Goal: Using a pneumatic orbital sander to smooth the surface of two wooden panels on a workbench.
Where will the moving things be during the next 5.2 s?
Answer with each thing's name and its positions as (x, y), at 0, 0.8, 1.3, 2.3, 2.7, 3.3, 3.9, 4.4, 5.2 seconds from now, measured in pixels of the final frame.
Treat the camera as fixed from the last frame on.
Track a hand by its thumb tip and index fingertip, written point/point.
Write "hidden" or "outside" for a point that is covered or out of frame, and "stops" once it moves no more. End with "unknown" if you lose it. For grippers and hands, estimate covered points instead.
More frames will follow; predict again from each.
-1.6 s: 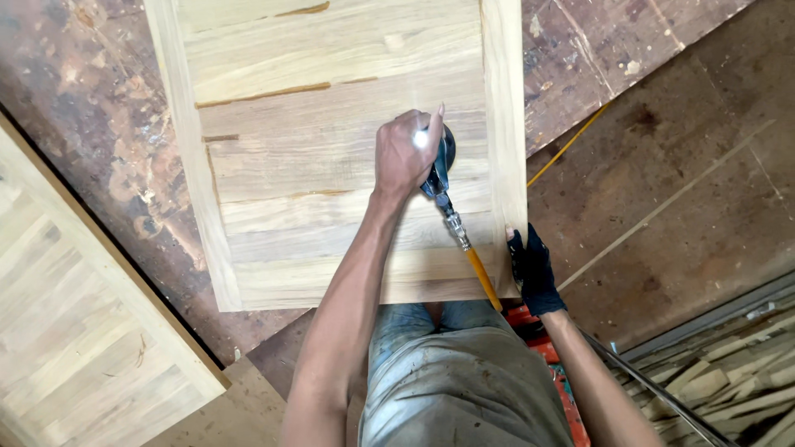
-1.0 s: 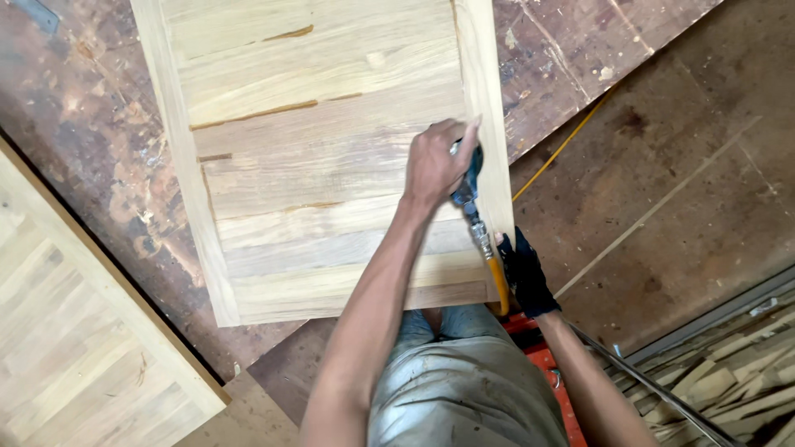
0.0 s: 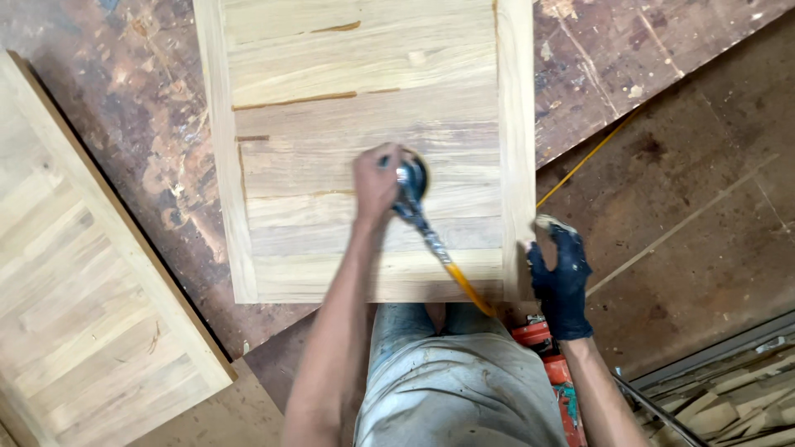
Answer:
pneumatic orbital sander with yellow hose: (405, 179) (456, 215) (312, 177) (305, 170) (297, 178) (301, 188) (325, 173) (337, 163) (346, 171)
left hand: (404, 149)/(410, 157) (422, 225)/(428, 199) (238, 281)/(231, 266) (219, 282)/(218, 277) stops
right hand: (521, 239)/(545, 219) (448, 226)/(464, 194) (310, 194)/(307, 155) (306, 185)/(302, 148) (297, 194)/(297, 156) (299, 211)/(299, 170) (322, 182)/(326, 144) (329, 172)/(337, 136) (337, 188)/(353, 147)

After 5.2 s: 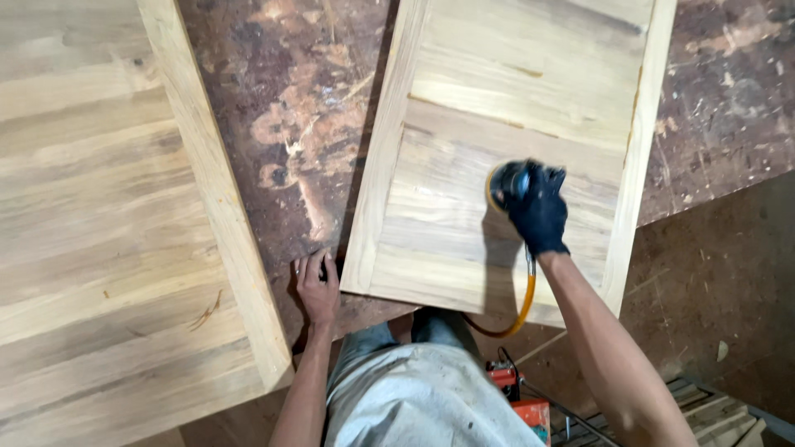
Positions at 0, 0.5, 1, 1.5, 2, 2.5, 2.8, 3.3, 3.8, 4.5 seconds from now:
pneumatic orbital sander with yellow hose: (513, 186) (449, 209) (391, 156) (403, 103) (411, 101) (398, 107) (393, 117) (398, 108) (417, 99) (432, 107)
right hand: (498, 198)/(529, 168) (441, 225)/(456, 189) (386, 170)/(392, 127) (398, 114)/(408, 73) (408, 109)/(419, 69) (393, 119)/(402, 79) (386, 129)/(390, 91) (388, 118)/(398, 79) (408, 106)/(423, 67) (423, 115)/(439, 76)

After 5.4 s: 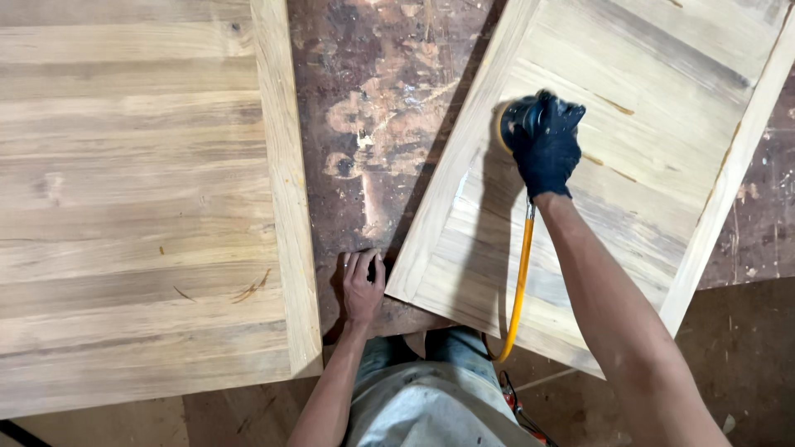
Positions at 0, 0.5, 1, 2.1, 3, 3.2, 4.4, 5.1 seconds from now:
pneumatic orbital sander with yellow hose: (523, 124) (457, 218) (464, 166) (480, 196) (482, 195) (480, 193) (470, 171) (480, 145)
right hand: (509, 132)/(541, 98) (454, 235)/(461, 198) (454, 179)/(473, 138) (467, 203)/(496, 169) (476, 209)/(494, 172) (473, 206)/(491, 170) (462, 181)/(486, 144) (472, 148)/(496, 110)

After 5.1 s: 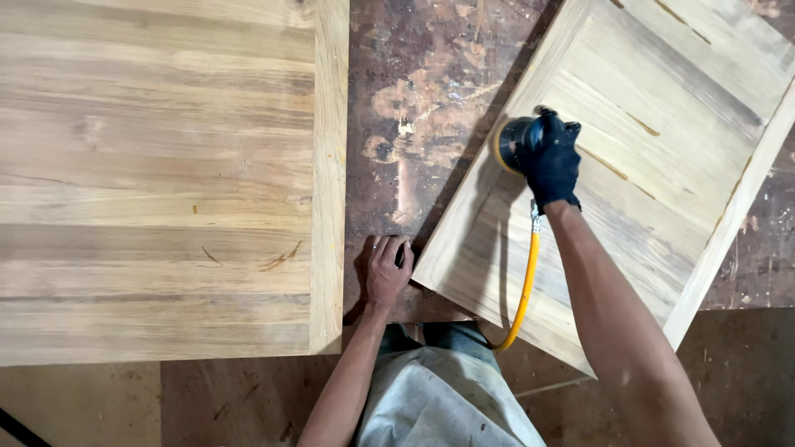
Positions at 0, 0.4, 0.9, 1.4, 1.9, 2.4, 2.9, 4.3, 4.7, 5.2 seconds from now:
pneumatic orbital sander with yellow hose: (520, 144) (533, 152) (529, 158) (491, 188) (517, 151) (538, 142) (542, 144) (546, 146) (528, 181) (528, 181)
right hand: (512, 146)/(541, 113) (522, 155)/(555, 125) (519, 160)/(551, 130) (484, 199)/(503, 166) (509, 162)/(537, 131) (530, 144)/(562, 112) (530, 150)/(561, 117) (532, 152)/(563, 120) (520, 198)/(543, 165) (514, 198)/(541, 165)

